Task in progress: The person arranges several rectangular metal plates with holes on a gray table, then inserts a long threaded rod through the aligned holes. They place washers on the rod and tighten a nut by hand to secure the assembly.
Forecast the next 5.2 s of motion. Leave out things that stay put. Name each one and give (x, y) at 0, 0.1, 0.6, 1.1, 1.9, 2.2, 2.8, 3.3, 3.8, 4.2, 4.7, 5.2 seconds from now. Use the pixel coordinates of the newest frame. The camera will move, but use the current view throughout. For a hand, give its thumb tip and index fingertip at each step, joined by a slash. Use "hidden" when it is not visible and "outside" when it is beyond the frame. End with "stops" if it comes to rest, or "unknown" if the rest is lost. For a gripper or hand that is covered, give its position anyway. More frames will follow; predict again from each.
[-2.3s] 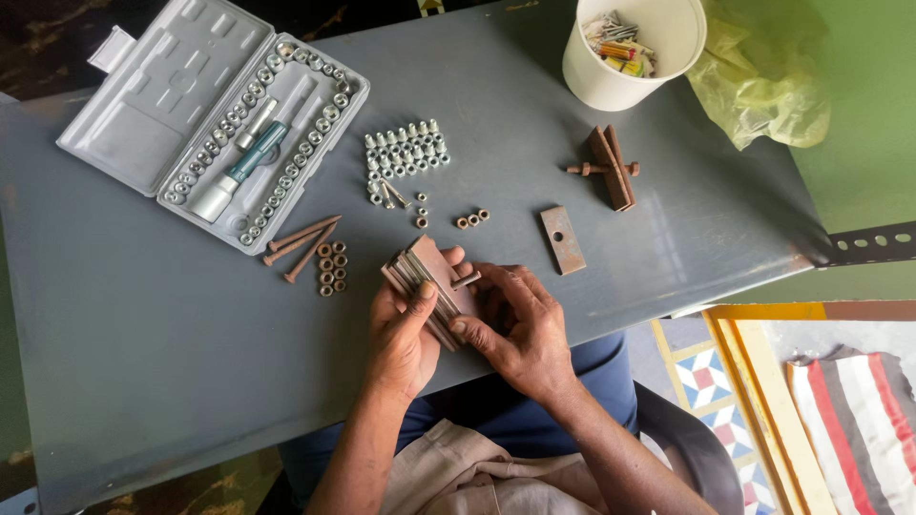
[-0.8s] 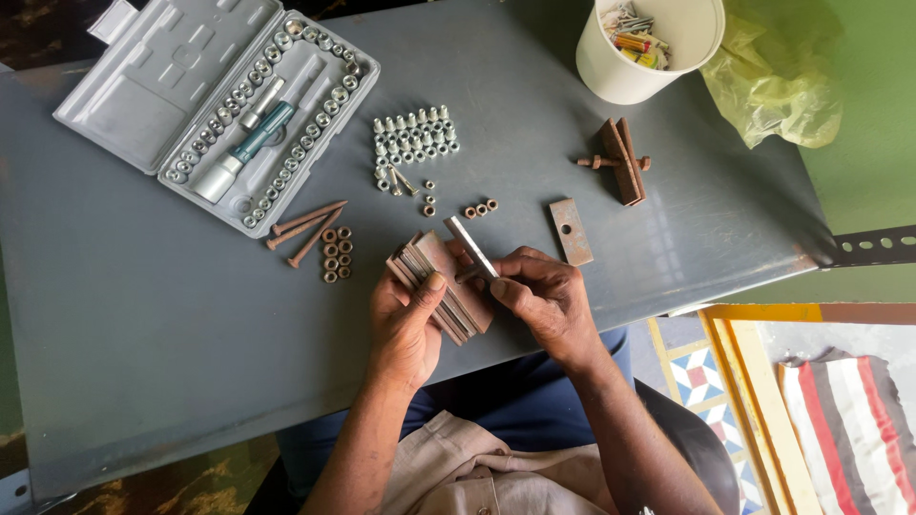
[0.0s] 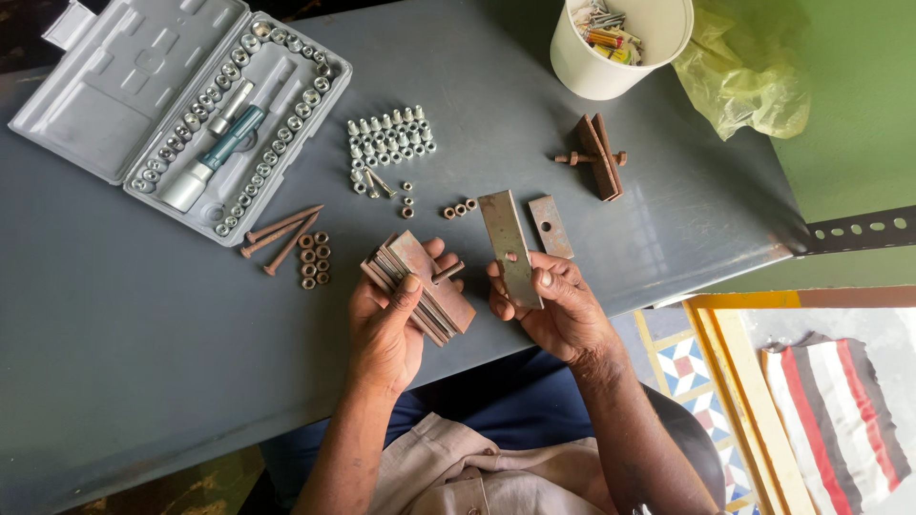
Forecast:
long rusty plate with hole: (510, 252) (510, 251) (510, 252) (532, 256) (577, 220) (575, 214) (552, 216) (541, 222) (542, 222) (543, 225) stops
short gray plate with hole: (550, 229) (550, 229) (550, 229) (550, 229) (550, 229) (556, 225) (537, 234) (523, 239) stops
right hand: (545, 275)/(496, 269) (545, 276)/(497, 270) (515, 273)/(537, 247) (537, 287)/(560, 259) (597, 230)/(602, 221) (534, 255)/(595, 211) (521, 259)/(569, 212) (505, 266)/(557, 219) (501, 269)/(557, 222) (523, 255)/(569, 210) (441, 323)/(466, 272) (439, 315)/(448, 281)

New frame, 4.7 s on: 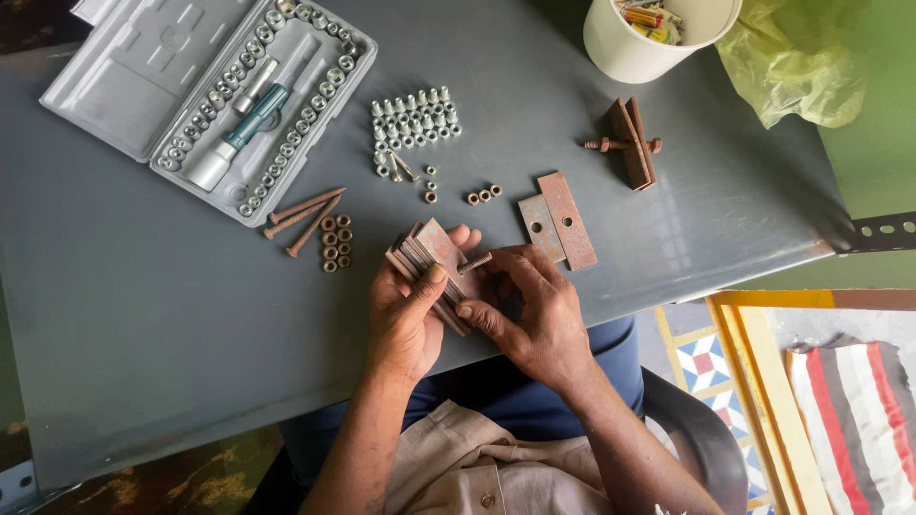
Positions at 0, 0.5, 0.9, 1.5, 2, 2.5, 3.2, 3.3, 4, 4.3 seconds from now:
long rusty plate with hole: (448, 260) (450, 262) (455, 255) (609, 202) (591, 204) stops
right hand: (457, 311)/(484, 261) (456, 303)/(466, 269) (465, 295)/(473, 272) (604, 237)/(614, 218) (594, 224)/(612, 206) (608, 227)/(610, 209) (604, 226)/(606, 209) (603, 227)/(606, 210) (634, 210)/(644, 191) (626, 179)/(658, 165)

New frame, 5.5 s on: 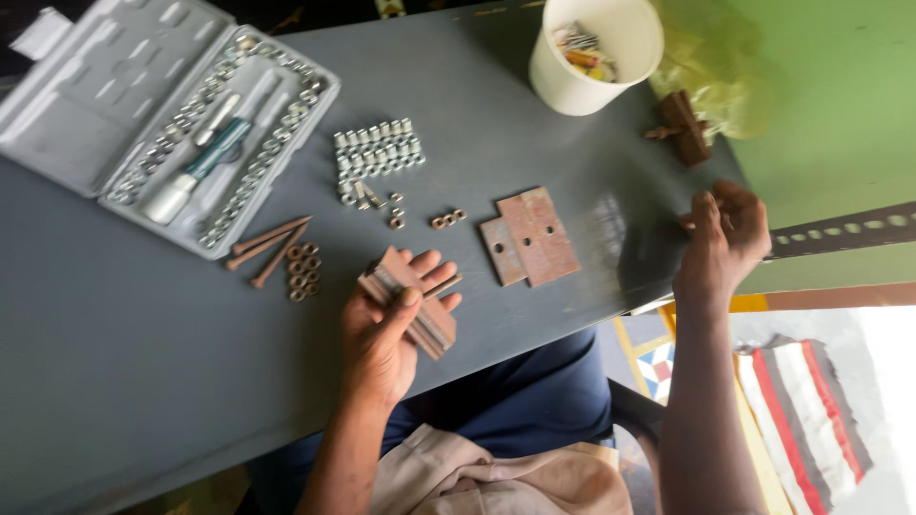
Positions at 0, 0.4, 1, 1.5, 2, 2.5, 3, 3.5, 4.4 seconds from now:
long rusty plate with hole: hidden hidden (412, 293) (438, 280) (505, 278) (528, 281) (521, 283) (593, 211) (577, 220)
right hand: (703, 195)/(715, 186) (462, 331)/(471, 308) (436, 329)/(447, 313) (454, 319)/(465, 301) (518, 301)/(502, 284) (554, 297)/(518, 276) (543, 296)/(512, 281) (593, 240)/(604, 215) (589, 220)/(591, 203)

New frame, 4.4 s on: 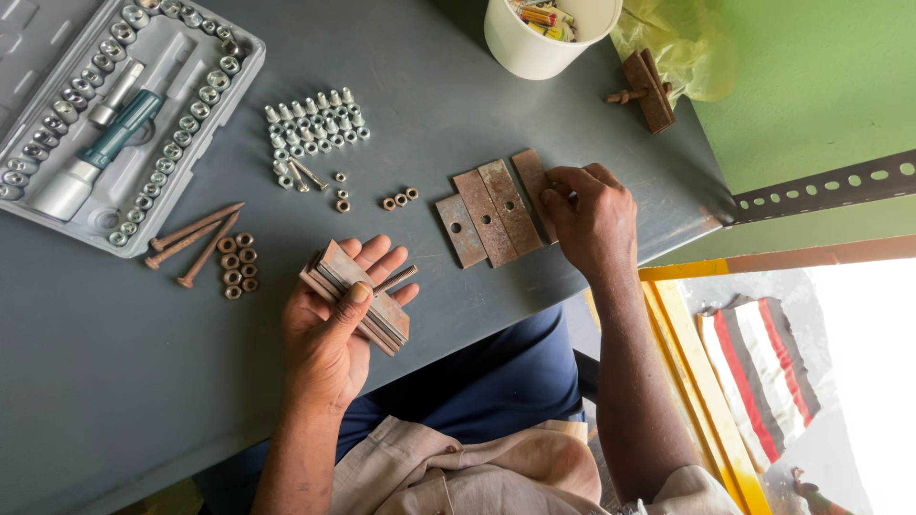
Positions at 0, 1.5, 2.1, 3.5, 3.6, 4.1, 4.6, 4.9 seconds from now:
stack of metal plates on a long bolt: (355, 296) (353, 298) (354, 298) (351, 298) (351, 298) (346, 300) (352, 289) (374, 293)
left hand: (365, 288)/(356, 246) (362, 289)/(354, 247) (362, 288)/(356, 246) (362, 291)/(350, 247) (361, 293)/(350, 250) (367, 296)/(353, 251) (386, 308)/(361, 255) (413, 318)/(392, 260)
right hand: (552, 192)/(553, 174) (545, 194)/(545, 172) (522, 167)/(508, 145) (481, 235)/(483, 223) (438, 286)/(447, 265) (380, 333)/(397, 306) (380, 339)/(408, 316) (392, 327)/(429, 311)

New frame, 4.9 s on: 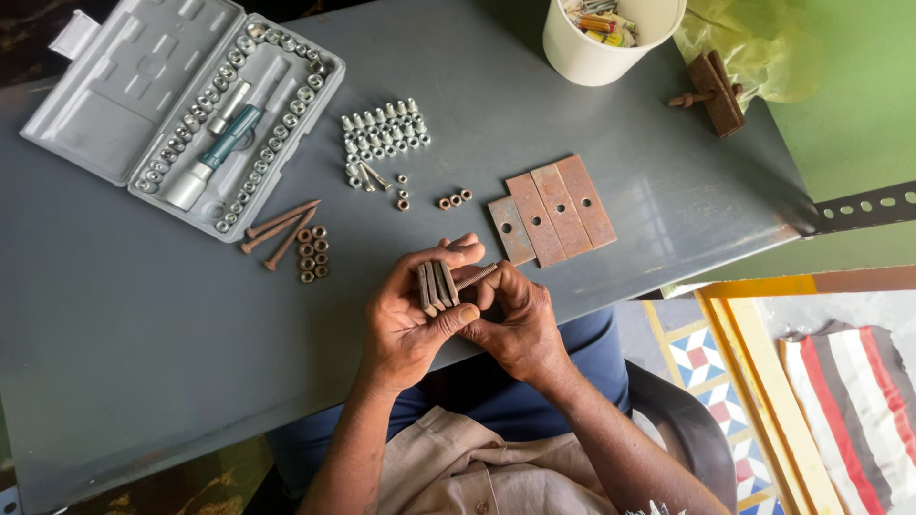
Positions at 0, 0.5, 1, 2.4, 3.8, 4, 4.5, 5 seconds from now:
stack of metal plates on a long bolt: (438, 286) (425, 298) (402, 309) (397, 306) (404, 302) stops
rusty plate with pale paint patches: hidden hidden (428, 302) (495, 271) (505, 259) (514, 254) (644, 188) (637, 191)
left hand: (473, 313)/(458, 256) (467, 313)/(435, 255) (428, 328)/(417, 280) (408, 316)/(398, 280) (413, 314)/(401, 277) stops
right hand: (451, 320)/(486, 309) (452, 325)/(477, 310) (444, 327)/(447, 300) (532, 297)/(505, 279) (512, 288)/(556, 248) (524, 290)/(548, 263) (644, 216)/(657, 205) (664, 190)/(666, 175)

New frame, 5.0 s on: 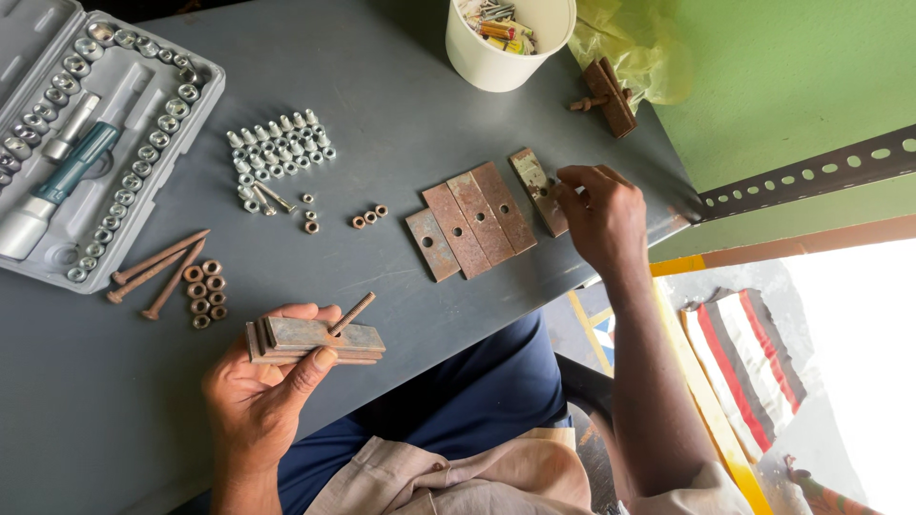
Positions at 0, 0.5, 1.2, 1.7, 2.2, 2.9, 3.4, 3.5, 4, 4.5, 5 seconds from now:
rusty plate with pale paint patches: (540, 192) (530, 197) (526, 200) (524, 199) (522, 200) (522, 201) (523, 200) (523, 201) (499, 202) stops
right hand: (563, 188)/(564, 174) (541, 197)/(541, 176) (537, 201)/(534, 176) (536, 200)/(534, 177) (536, 202)/(531, 178) (536, 206)/(533, 178) (535, 205)/(532, 178) (534, 205)/(531, 178) (400, 314)/(406, 288) (350, 371)/(363, 346) (361, 361)/(388, 341)

